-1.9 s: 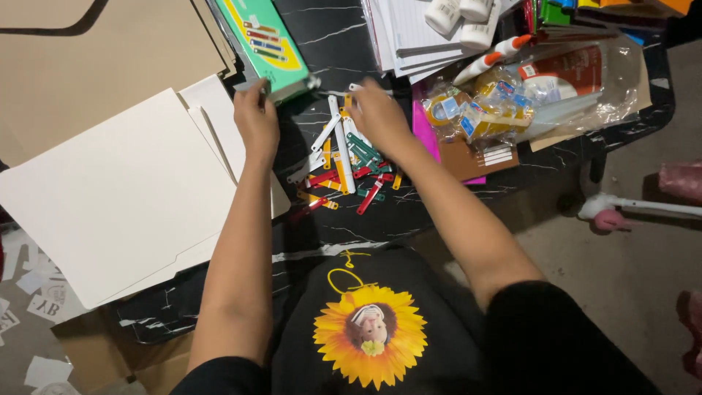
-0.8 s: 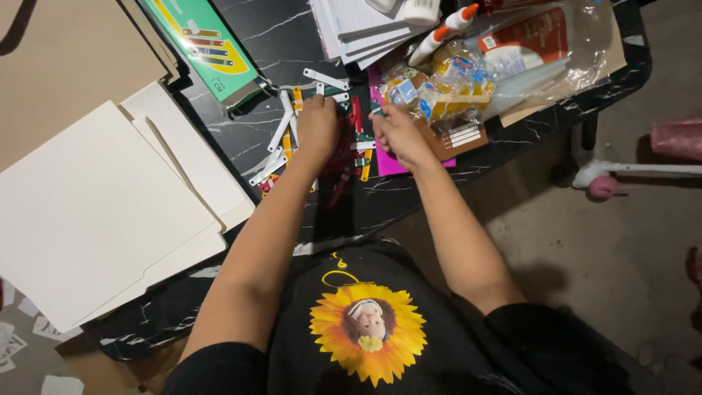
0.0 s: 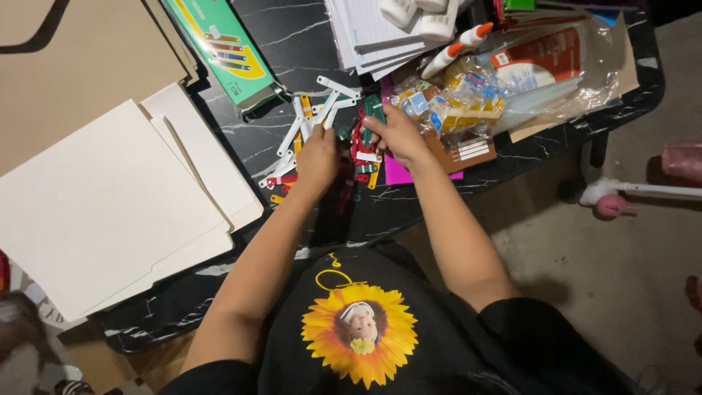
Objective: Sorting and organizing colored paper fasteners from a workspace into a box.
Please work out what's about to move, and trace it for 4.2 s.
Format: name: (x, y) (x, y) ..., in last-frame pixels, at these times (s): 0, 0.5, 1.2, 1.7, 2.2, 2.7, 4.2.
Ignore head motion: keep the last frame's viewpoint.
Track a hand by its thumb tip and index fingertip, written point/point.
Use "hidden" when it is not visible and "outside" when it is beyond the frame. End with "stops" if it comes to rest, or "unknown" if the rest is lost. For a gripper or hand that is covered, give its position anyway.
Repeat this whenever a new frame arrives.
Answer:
bunch of green paper fasteners: (373, 112) (341, 125) (253, 148) (255, 165) (265, 158) (261, 154) (252, 154)
left hand: (341, 147)/(331, 139) (308, 127)/(316, 121) (274, 135)/(281, 131) (279, 141)/(282, 140) (276, 133)/(282, 134) (280, 133)/(291, 140) (261, 129)/(266, 128)
right hand: (366, 122)/(366, 120) (342, 122)/(332, 123) (299, 132)/(283, 124) (337, 127)/(327, 124) (317, 138)/(311, 131) (313, 144)/(310, 134) (339, 186)/(342, 179)

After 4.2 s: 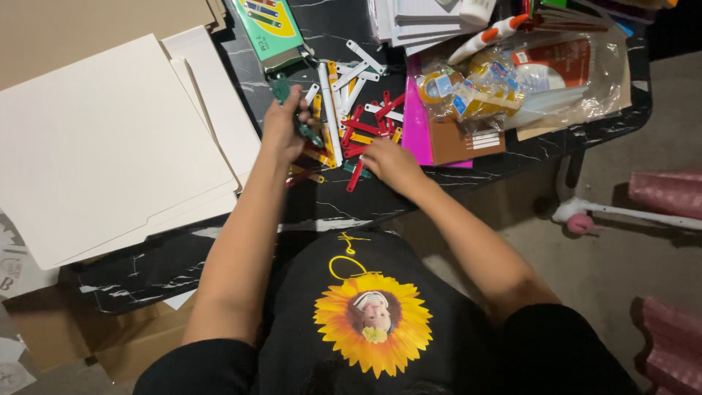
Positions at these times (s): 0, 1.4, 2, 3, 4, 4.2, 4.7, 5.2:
green paper fastener box: (265, 20) (265, 20) (265, 20) (265, 20) (265, 20) (265, 20) outside outside
bunch of green paper fasteners: (294, 110) (317, 120) (317, 109) (319, 104) (313, 64) (321, 58) (312, 39) (308, 43)
left hand: (295, 90)/(298, 90) (323, 107)/(326, 105) (319, 94)/(321, 89) (318, 83)/(321, 88) (327, 56)/(341, 71) (337, 56)/(344, 62) (272, 55)/(268, 31) (274, 51)/(271, 42)
right hand: (363, 163)/(367, 156) (369, 77)/(364, 59) (360, 94)/(352, 84) (360, 80)/(359, 72) (335, 84)/(321, 76) (340, 84)/(334, 69) (329, 46)/(328, 38) (328, 53)/(327, 44)

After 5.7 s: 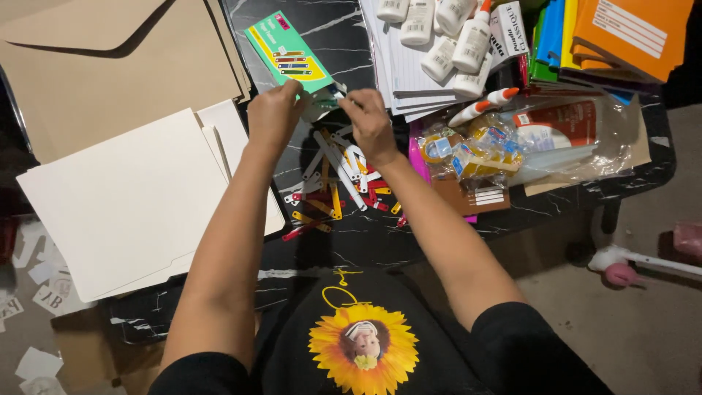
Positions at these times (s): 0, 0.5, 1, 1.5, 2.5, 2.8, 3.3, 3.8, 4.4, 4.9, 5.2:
green paper fastener box: (290, 57) (295, 63) (299, 64) (293, 60) (274, 61) (275, 65) (273, 77) (274, 93) (282, 94) stops
left hand: (303, 97)/(294, 96) (297, 90)/(297, 83) (304, 81)/(297, 75) (293, 77)/(292, 71) (284, 99)/(281, 90) (290, 100)/(285, 93) (289, 107)/(285, 103) (277, 144)/(282, 129) (303, 175)/(302, 164) (333, 198)/(329, 183) (363, 205)/(371, 185)
right hand: (353, 109)/(341, 100) (354, 93)/(341, 81) (344, 96)/(333, 81) (318, 66)/(315, 47) (353, 93)/(357, 93) (342, 107)/(331, 99) (317, 114)/(315, 90) (394, 176)/(388, 165) (367, 159)/(368, 156) (401, 213)/(405, 197) (378, 215)/(395, 194)

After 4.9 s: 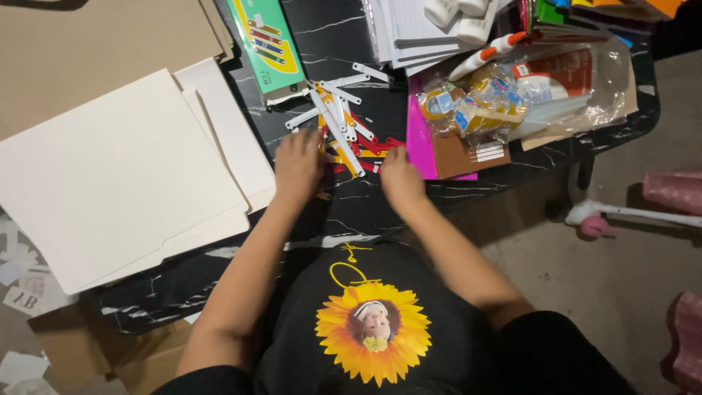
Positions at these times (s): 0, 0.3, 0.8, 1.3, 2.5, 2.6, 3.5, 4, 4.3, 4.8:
bunch of red paper fasteners: hidden hidden hidden (408, 120) (408, 120) (423, 95) (389, 118) (376, 101) (381, 90) (340, 116)
long white paper fastener: (337, 132) (326, 115) (326, 122) (323, 113) stops
left hand: (324, 156)/(318, 139) (355, 163)/(362, 140) (367, 167)/(378, 144) (345, 164)/(356, 144) (359, 131)/(360, 113) (360, 130)/(362, 109) (357, 132)/(355, 126) (334, 120)/(324, 113) (328, 109)/(323, 108) (324, 130)/(317, 117)
right hand: (394, 170)/(397, 154) (371, 172)/(387, 150) (377, 179)/(390, 161) (383, 197)/(399, 177) (364, 153)/(372, 133) (371, 140)/(381, 122) (370, 108)/(365, 113) (384, 110)/(378, 105) (371, 110)/(371, 98) (339, 121)/(330, 110)

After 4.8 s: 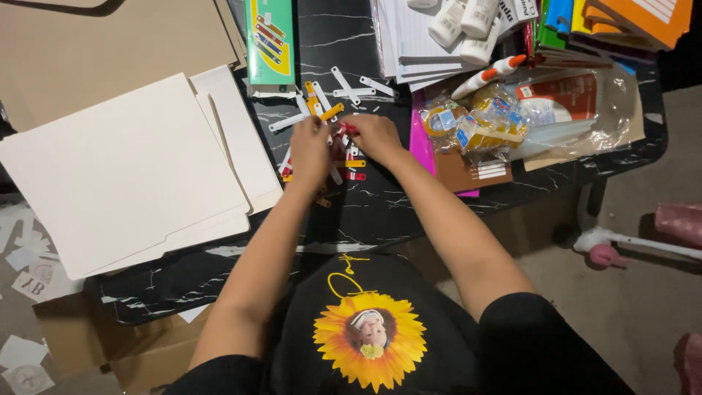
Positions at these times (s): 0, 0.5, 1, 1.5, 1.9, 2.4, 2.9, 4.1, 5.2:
bunch of red paper fasteners: (349, 129) (353, 145) (372, 126) (365, 119) (377, 109) (392, 140) (371, 137) (349, 186) (397, 144)
left hand: (335, 140)/(329, 127) (333, 136)/(332, 130) (336, 148)/(322, 131) (332, 141)/(319, 134) (325, 136)/(323, 134) (323, 132)/(318, 121) (315, 127)/(317, 137) (326, 167)/(323, 163) (316, 143)/(310, 140)
right hand: (350, 133)/(342, 121) (360, 138)/(351, 131) (363, 113)/(360, 121) (356, 126)/(353, 129) (349, 123)/(351, 127) (359, 142)/(354, 133) (353, 135)/(359, 125) (362, 163)/(354, 152) (377, 132)/(373, 129)

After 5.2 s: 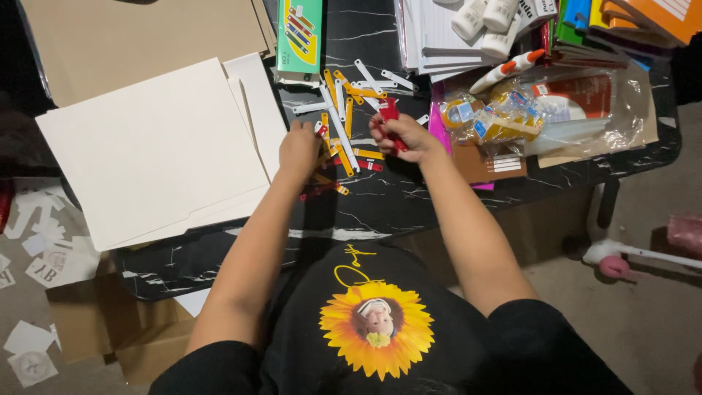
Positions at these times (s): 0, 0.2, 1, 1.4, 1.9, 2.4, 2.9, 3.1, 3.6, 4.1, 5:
green paper fastener box: (299, 31) (299, 31) (299, 31) (299, 31) (299, 31) (299, 31) (299, 31) (299, 31) (299, 31) (299, 31) outside
bunch of red paper fasteners: (392, 123) (397, 129) (362, 171) (383, 155) (357, 129) (371, 137) (355, 111) (353, 108) (359, 84) (382, 69) (376, 124)
left hand: (320, 140)/(314, 137) (316, 137)/(310, 135) (322, 175)/(323, 164) (323, 165)/(322, 161) (341, 138)/(341, 139) (323, 180)/(323, 175) (339, 110)/(338, 109) (333, 99)/(334, 93) (344, 78)/(360, 74) (285, 67)/(289, 47) (282, 87)/(291, 38)
right hand: (379, 129)/(376, 126) (386, 119)/(381, 133) (369, 180)/(367, 167) (381, 168)/(380, 156) (346, 123)/(344, 124) (356, 137)/(353, 140) (345, 103)/(334, 105) (343, 99)/(336, 100) (344, 78)/(348, 73) (376, 61)/(367, 52) (367, 139)/(380, 129)

